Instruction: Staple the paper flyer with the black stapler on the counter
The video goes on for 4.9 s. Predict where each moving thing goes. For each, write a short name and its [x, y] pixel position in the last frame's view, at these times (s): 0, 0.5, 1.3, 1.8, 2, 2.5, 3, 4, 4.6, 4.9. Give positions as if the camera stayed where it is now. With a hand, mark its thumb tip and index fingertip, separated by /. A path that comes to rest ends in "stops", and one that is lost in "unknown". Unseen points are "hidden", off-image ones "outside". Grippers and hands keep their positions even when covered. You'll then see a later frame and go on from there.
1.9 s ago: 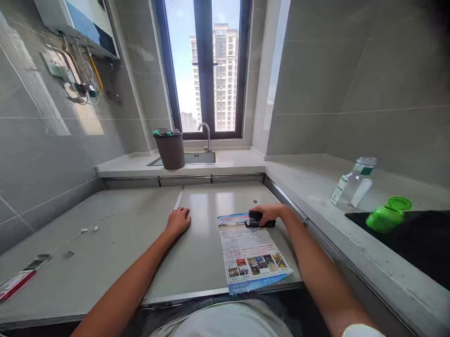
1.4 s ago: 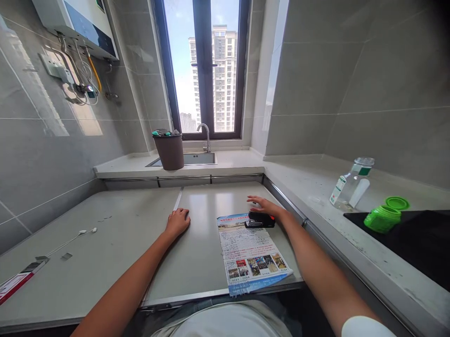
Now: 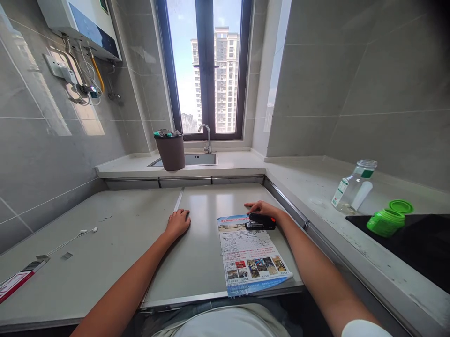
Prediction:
black stapler: [261, 222] [261, 222] [261, 222] [261, 222] [261, 222] [261, 222] [255, 219] [207, 225] stops
printed paper flyer: [251, 253] [251, 253] [251, 253] [251, 253] [251, 253] [251, 253] [239, 241] [188, 256] stops
left hand: [188, 218]/[189, 212] [188, 218]/[189, 212] [188, 218]/[189, 214] [188, 218]/[189, 213] [188, 218]/[189, 213] [188, 218]/[189, 213] [188, 218]/[189, 213] [188, 218]/[190, 213] [189, 218]/[191, 212] [193, 219]/[198, 211]
right hand: [250, 216]/[248, 216] [253, 214]/[251, 215] [252, 213]/[251, 215] [252, 214]/[251, 215] [252, 215]/[249, 214] [252, 212]/[251, 213] [245, 211]/[243, 213] [201, 216]/[195, 215] [199, 215]/[196, 213] [208, 220]/[205, 216]

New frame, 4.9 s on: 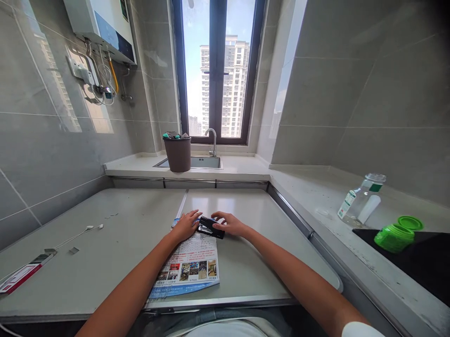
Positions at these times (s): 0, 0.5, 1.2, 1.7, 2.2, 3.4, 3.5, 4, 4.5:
black stapler: [210, 227] [212, 227] [223, 226] [224, 225] [217, 228] stops
printed paper flyer: [191, 257] [192, 257] [200, 251] [201, 251] [196, 256] stops
left hand: [197, 221]/[202, 214] [197, 221]/[201, 217] [195, 220]/[198, 215] [196, 220]/[198, 216] [197, 220]/[200, 216] [179, 212]/[179, 213] [179, 212]/[179, 213] [179, 212]/[180, 213] [183, 215]/[180, 213]
right hand: [213, 223]/[210, 219] [217, 233]/[215, 227] [228, 232]/[225, 225] [226, 231]/[226, 226] [218, 233]/[220, 228] [257, 207]/[256, 211] [256, 208]/[255, 210] [256, 208]/[255, 211] [235, 208]/[234, 216]

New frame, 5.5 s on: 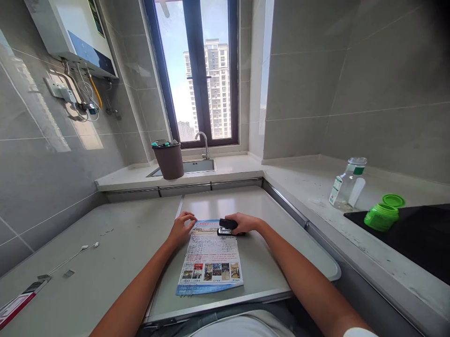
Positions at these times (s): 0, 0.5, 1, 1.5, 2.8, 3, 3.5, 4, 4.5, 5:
black stapler: [229, 227] [238, 222] [229, 226] [231, 226] [232, 226] [232, 226] [227, 226] [222, 215] [217, 219] [224, 223]
printed paper flyer: [211, 255] [224, 250] [229, 248] stops
left hand: [195, 220]/[197, 222] [207, 239]/[212, 233] [210, 239]/[214, 232] [210, 238]/[213, 232] [217, 236]/[220, 230] [217, 237]/[220, 230] [216, 232]/[214, 233] [199, 214]/[206, 215] [201, 219]/[205, 216] [194, 212]/[194, 212]
right hand: [234, 234]/[228, 228] [240, 228]/[237, 223] [230, 232]/[227, 227] [231, 219]/[231, 220] [241, 225]/[236, 221] [241, 225]/[236, 222] [230, 235]/[229, 227] [226, 217]/[219, 213] [224, 219]/[216, 218] [225, 228]/[228, 224]

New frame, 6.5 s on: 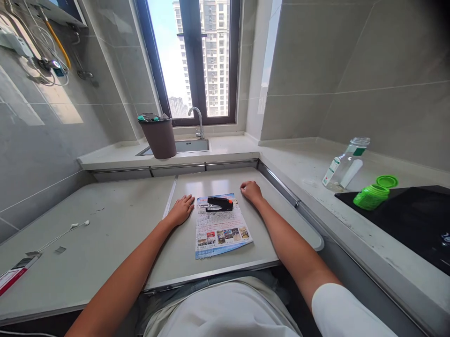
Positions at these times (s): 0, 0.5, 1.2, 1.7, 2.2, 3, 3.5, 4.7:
black stapler: [219, 204] [219, 204] [218, 203] [218, 202] [218, 203] [217, 203] [218, 203] [231, 190]
left hand: [197, 204]/[195, 199] [191, 204]/[192, 203] [200, 204]/[202, 204] [203, 207]/[206, 206] [202, 205]/[205, 204] [204, 207]/[207, 203] [203, 208]/[207, 206] [198, 207]/[200, 201]
right hand: [243, 188]/[240, 189] [241, 187]/[238, 186] [217, 207]/[216, 203] [218, 207]/[217, 204] [218, 208]/[217, 203] [218, 208]/[217, 204] [218, 208]/[216, 204] [228, 193]/[226, 188]

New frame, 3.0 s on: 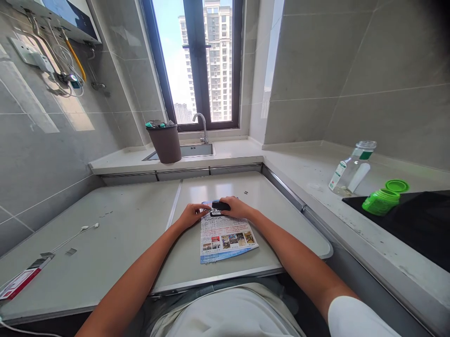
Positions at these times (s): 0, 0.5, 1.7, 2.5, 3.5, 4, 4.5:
black stapler: [221, 208] [222, 208] [235, 194] [244, 202] [225, 207] stops
printed paper flyer: [226, 231] [226, 232] [226, 230] [219, 225] [213, 232] stops
left hand: [208, 211]/[211, 208] [207, 212]/[211, 210] [203, 212]/[205, 206] [198, 209]/[202, 203] [211, 223]/[214, 214] stops
right hand: [222, 213]/[221, 209] [222, 213]/[220, 208] [232, 198]/[230, 193] [242, 209]/[238, 203] [222, 199]/[225, 208] [221, 207]/[221, 210] [217, 202]/[222, 207]

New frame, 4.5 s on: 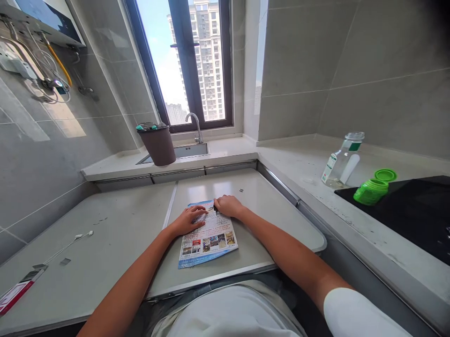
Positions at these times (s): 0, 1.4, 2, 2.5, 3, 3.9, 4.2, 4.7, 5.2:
black stapler: [219, 207] [213, 208] [230, 209] [253, 206] [253, 206] [253, 206] [253, 206] [238, 211] [204, 219]
printed paper flyer: [207, 233] [212, 234] [228, 229] [250, 225] [250, 225] [250, 225] [250, 225] [239, 235] [197, 248]
left hand: [205, 222]/[210, 214] [204, 224]/[206, 219] [197, 215]/[199, 211] [187, 210]/[188, 205] stops
right hand: [213, 202]/[218, 207] [210, 213]/[211, 207] [230, 215]/[227, 209] [249, 217]/[249, 210] [248, 187]/[252, 191] [249, 190]/[250, 193] [240, 194]/[237, 189] [226, 198]/[224, 192] [197, 203]/[200, 196]

